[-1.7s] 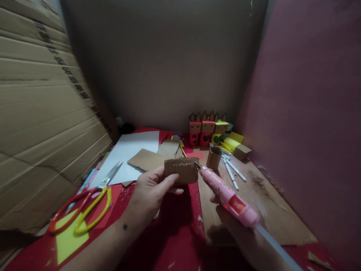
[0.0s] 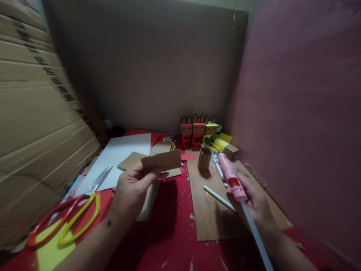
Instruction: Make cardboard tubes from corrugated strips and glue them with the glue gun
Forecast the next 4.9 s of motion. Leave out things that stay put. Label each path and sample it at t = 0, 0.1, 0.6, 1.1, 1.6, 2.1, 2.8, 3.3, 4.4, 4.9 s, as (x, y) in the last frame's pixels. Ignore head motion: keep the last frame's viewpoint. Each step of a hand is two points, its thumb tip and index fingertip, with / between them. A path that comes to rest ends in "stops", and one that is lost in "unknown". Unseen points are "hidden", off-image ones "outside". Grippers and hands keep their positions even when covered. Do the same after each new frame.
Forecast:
pink hot glue gun: (232, 179) (241, 179) (244, 181) (243, 180) (243, 178) (242, 178) (242, 177) (241, 176) (246, 183) (246, 183)
corrugated cardboard strip: (161, 160) (161, 161) (165, 160) (165, 161) (166, 162) (166, 162) (166, 163) (165, 163) (188, 178) (186, 183)
left hand: (164, 168)/(164, 158) (164, 168)/(166, 160) (164, 169)/(168, 164) (167, 171)/(170, 165) (168, 171)/(171, 165) (167, 172)/(168, 167) (166, 172)/(166, 167) (167, 172)/(167, 166) (180, 185)/(183, 180) (183, 190)/(187, 193)
right hand: (229, 190)/(224, 174) (239, 189)/(236, 180) (252, 188)/(243, 177) (257, 189)/(240, 170) (240, 187)/(246, 194) (239, 188)/(244, 198) (238, 190)/(234, 191) (239, 188)/(234, 190) (199, 187)/(192, 168) (191, 190)/(184, 167)

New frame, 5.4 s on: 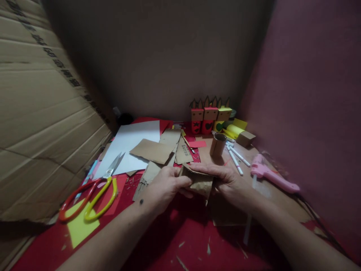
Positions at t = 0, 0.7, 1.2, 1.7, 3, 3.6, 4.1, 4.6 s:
corrugated cardboard strip: (197, 181) (199, 181) (200, 183) (195, 165) (198, 169) (198, 171) (200, 172) (204, 169)
left hand: (196, 182)/(201, 183) (196, 180)/(206, 177) (193, 167)/(205, 177) (182, 157)/(192, 160) (189, 162)/(196, 170) (200, 174)/(201, 170) (202, 177)/(208, 172) (199, 174)/(206, 170)
right hand: (202, 185)/(192, 167) (203, 185)/(192, 171) (211, 186)/(192, 173) (213, 172)/(210, 173) (210, 171)/(205, 173) (209, 175)/(205, 179) (206, 176)/(202, 178) (206, 175)/(204, 169)

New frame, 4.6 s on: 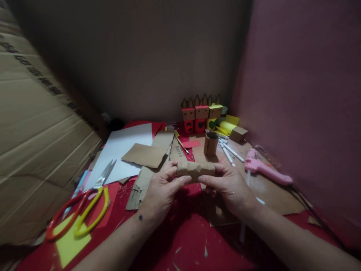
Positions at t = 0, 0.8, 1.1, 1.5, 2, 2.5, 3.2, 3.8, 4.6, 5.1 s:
corrugated cardboard strip: (196, 170) (199, 169) (197, 170) (196, 167) (194, 166) (195, 166) (191, 162) (193, 163) (195, 165) (195, 166)
left hand: (190, 176)/(197, 172) (191, 174)/(193, 169) (193, 176)/(195, 179) (193, 174)/(195, 172) (189, 172)/(194, 171) (192, 177)/(193, 175) (191, 174)/(194, 170) (192, 176)/(195, 170) (194, 176)/(197, 173) (192, 174)/(196, 168)
right hand: (198, 177)/(196, 170) (199, 179)/(191, 167) (198, 180)/(192, 170) (201, 175)/(196, 169) (201, 175)/(194, 172) (202, 178)/(198, 171) (202, 177)/(199, 168) (205, 176)/(203, 170) (206, 167)/(200, 169) (200, 177)/(197, 167)

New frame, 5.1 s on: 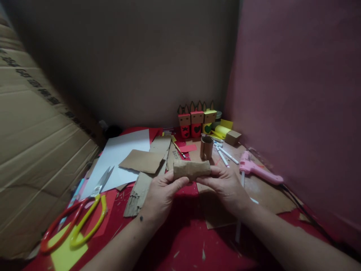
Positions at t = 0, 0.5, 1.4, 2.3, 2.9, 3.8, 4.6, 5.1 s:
corrugated cardboard strip: (192, 169) (191, 168) (191, 172) (192, 171) (189, 166) (183, 174) (193, 173) (199, 171)
left hand: (189, 177)/(193, 172) (187, 178)/(190, 173) (188, 176)/(193, 169) (189, 175)/(193, 174) (187, 173)/(190, 173) (187, 177)/(189, 171) (193, 180)/(196, 171) (193, 181)/(197, 181)
right hand: (196, 180)/(193, 170) (198, 177)/(193, 168) (198, 175)/(192, 167) (197, 174)/(188, 172) (197, 172)/(194, 173) (190, 179)/(183, 175) (193, 180)/(190, 171) (196, 179)/(194, 164)

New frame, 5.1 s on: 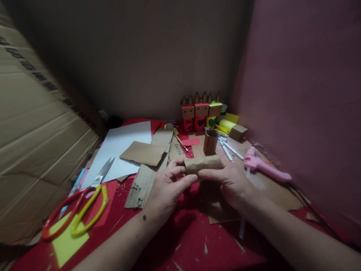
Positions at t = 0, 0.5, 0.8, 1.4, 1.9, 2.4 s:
corrugated cardboard strip: (203, 165) (192, 158) (194, 157) (197, 165) (189, 166) (190, 166)
left hand: (197, 175)/(201, 176) (187, 165)/(190, 159) (187, 163)/(190, 160) (201, 187)/(190, 149) (193, 174)/(191, 155) (195, 174)/(192, 158)
right hand: (201, 174)/(198, 157) (207, 164)/(204, 154) (203, 175)/(201, 149) (189, 185)/(191, 167) (185, 187)/(186, 167) (185, 191)/(186, 168)

